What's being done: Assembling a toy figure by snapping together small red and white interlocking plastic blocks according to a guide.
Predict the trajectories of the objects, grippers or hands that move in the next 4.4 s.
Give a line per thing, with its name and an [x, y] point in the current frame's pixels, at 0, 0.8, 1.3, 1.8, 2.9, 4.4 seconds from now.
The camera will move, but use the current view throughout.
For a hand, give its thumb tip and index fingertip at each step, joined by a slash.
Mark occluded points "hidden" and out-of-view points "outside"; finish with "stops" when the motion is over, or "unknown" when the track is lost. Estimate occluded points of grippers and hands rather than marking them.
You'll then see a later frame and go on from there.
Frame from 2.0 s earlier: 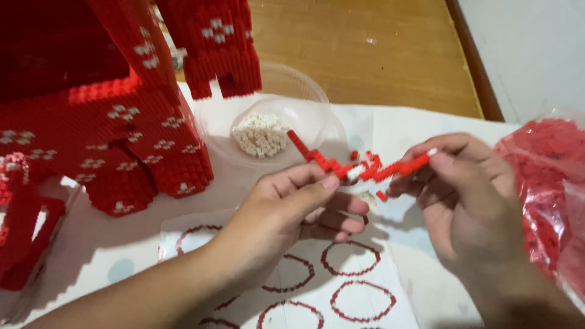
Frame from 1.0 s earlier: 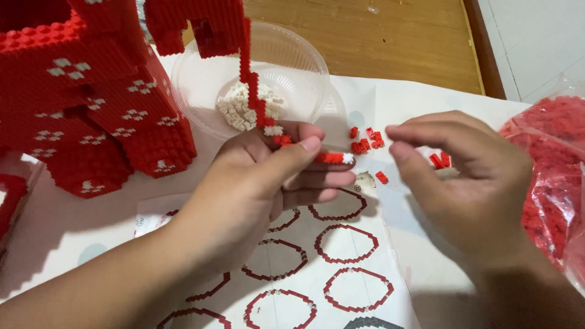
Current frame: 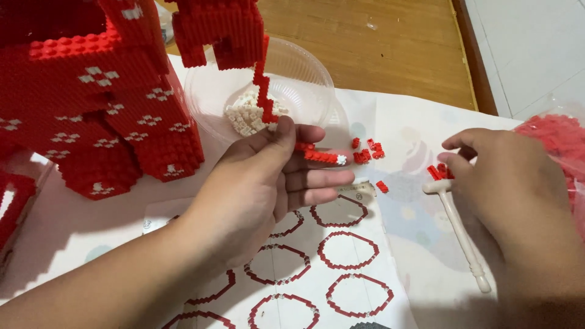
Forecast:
red and white zigzag block strip: [271, 122] [289, 139] [301, 143] [297, 141] [297, 143] [298, 146]
small red block: [443, 170] [398, 158] [377, 179] [374, 183] [370, 184] [367, 187]
left hand: [289, 121]/[319, 139] [329, 163]/[320, 152] [337, 166]/[330, 155] [334, 167]/[329, 156] [339, 170]/[332, 161] [339, 175]/[330, 163]
right hand: [449, 156]/[448, 152] [385, 165]/[405, 147] [371, 193]/[388, 166] [379, 191]/[387, 180] [374, 193]/[386, 185] [366, 201]/[372, 199]

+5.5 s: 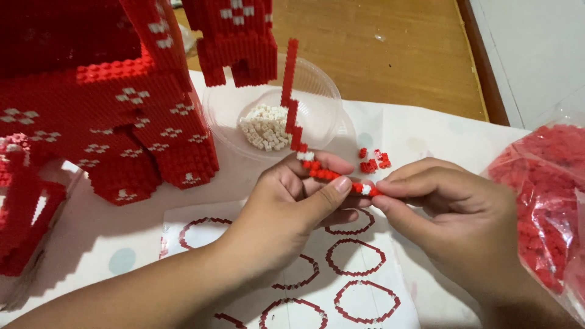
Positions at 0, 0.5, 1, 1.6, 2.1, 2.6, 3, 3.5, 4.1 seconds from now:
red and white zigzag block strip: [306, 158] [310, 160] [369, 183] [380, 286] [360, 252] [362, 275] [358, 277] [375, 244] [486, 192]
small red block: [375, 191] [374, 198] [461, 171] [411, 210] [373, 175] [381, 194] [385, 196] [421, 205] [541, 131]
left hand: [345, 184]/[346, 171] [346, 184]/[345, 175] [335, 162]/[366, 168] [388, 256]/[397, 251] [372, 225]/[377, 224] [378, 249]/[378, 247] [376, 249]/[377, 246] [388, 276]/[404, 262] [372, 218]/[384, 177]
right hand: [373, 204]/[382, 190] [373, 212]/[378, 203] [469, 174]/[466, 170] [409, 198]/[400, 180] [390, 193]/[374, 182] [395, 181]/[372, 192] [386, 191]/[362, 191] [437, 208]/[407, 204] [559, 117]/[534, 123]

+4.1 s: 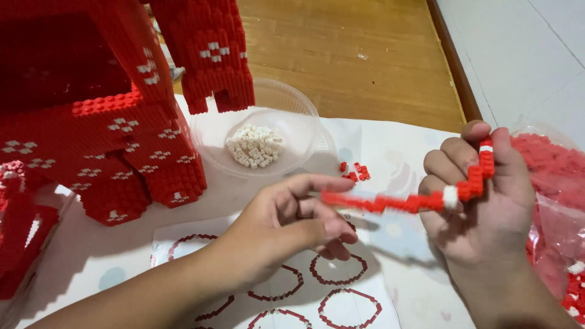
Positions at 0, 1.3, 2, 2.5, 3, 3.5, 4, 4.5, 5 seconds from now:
red and white zigzag block strip: [446, 198] [290, 170] [288, 168] [286, 168] [282, 165] [283, 162] [263, 148] [269, 152] [278, 159]
small red block: [485, 143] [356, 198] [349, 201] [343, 203] [334, 203] [334, 205] [319, 182] [324, 186] [335, 193]
small red block: hidden hidden hidden hidden hidden hidden [369, 205] [368, 195] [355, 193]
left hand: [341, 226]/[355, 188] [313, 179]/[340, 180] [321, 191]/[327, 178] [322, 193]/[325, 175] [328, 205]/[317, 183] [323, 201]/[319, 188] [290, 165]/[302, 168] [294, 167]/[307, 172] [306, 175]/[322, 179]
right hand: [498, 131]/[479, 136] [352, 211]/[359, 191] [343, 213]/[351, 193] [335, 217]/[348, 195] [338, 212]/[351, 202] [346, 208]/[353, 191] [376, 193]/[377, 192] [368, 204]/[365, 200] [352, 200]/[357, 184]

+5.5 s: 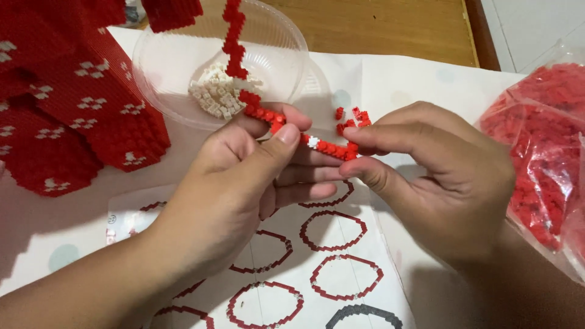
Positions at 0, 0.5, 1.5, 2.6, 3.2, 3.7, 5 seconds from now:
red and white zigzag block strip: [250, 102] [241, 104] [240, 108] [247, 110] [259, 106] [258, 107] [233, 92]
small red block: [351, 150] [335, 156] [344, 152] [337, 156] [344, 164] [341, 163] [319, 144]
left hand: [294, 128]/[308, 129] [313, 156]/[295, 131] [308, 148]/[297, 135] [312, 150]/[299, 140] [310, 151]/[307, 137] [311, 151]/[308, 136] [294, 127]/[285, 129]
right hand: [344, 166]/[356, 134] [327, 176]/[340, 137] [339, 167]/[350, 133] [333, 169]/[337, 140] [337, 167]/[350, 154] [333, 167]/[347, 156] [376, 136]/[370, 109]

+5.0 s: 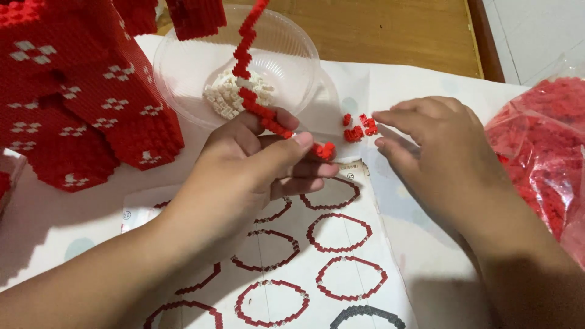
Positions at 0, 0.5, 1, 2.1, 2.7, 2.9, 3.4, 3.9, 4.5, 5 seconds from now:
red and white zigzag block strip: [249, 99] [252, 101] [254, 102] [254, 103] [255, 109] [257, 113] [255, 113] [251, 110] stops
small red block: [328, 150] [331, 154] [329, 156] [330, 159] [337, 162] [338, 166] stops
small red block: [349, 135] [349, 135] [349, 170] [352, 186] [356, 160] [352, 160] [359, 155] [355, 156] stops
left hand: [306, 133]/[296, 134] [303, 138]/[298, 135] [305, 140]/[299, 133] [307, 141]/[300, 137] [313, 145]/[305, 146] [316, 149]/[303, 154] [322, 158]/[306, 144] [323, 160]/[302, 145] [322, 155]/[313, 127] [321, 157]/[310, 140]
right hand: [381, 143]/[376, 118] [359, 158]/[351, 143] [353, 173]/[344, 162] [359, 196]/[339, 174] [349, 174]/[360, 147] [347, 171]/[355, 147] [351, 175]/[366, 140] [353, 172]/[371, 140] [347, 179]/[367, 140] [345, 178]/[367, 141]

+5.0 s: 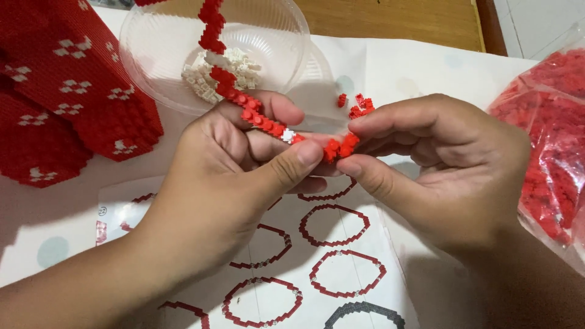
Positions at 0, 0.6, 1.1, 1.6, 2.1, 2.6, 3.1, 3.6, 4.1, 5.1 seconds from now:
red and white zigzag block strip: [226, 86] [228, 86] [227, 88] [229, 91] [231, 96] [241, 90] [251, 85] [259, 94] [258, 92] [252, 85]
small red block: [348, 144] [356, 148] [350, 147] [350, 147] [351, 151] [358, 153] [355, 156] [350, 167] [348, 166] [357, 163]
left hand: [308, 142]/[296, 122] [312, 148]/[298, 130] [312, 145]/[298, 129] [313, 147]/[299, 132] [316, 150]/[298, 139] [319, 155]/[308, 132] [317, 153]/[313, 129] [324, 158]/[320, 136] stops
right hand: [337, 166]/[361, 122] [341, 169]/[366, 130] [341, 162]/[362, 129] [340, 166]/[362, 135] [340, 162]/[363, 134] [356, 161]/[357, 125] [355, 156]/[359, 158] [350, 169]/[357, 170] [349, 166]/[356, 168] [362, 165]/[348, 158]

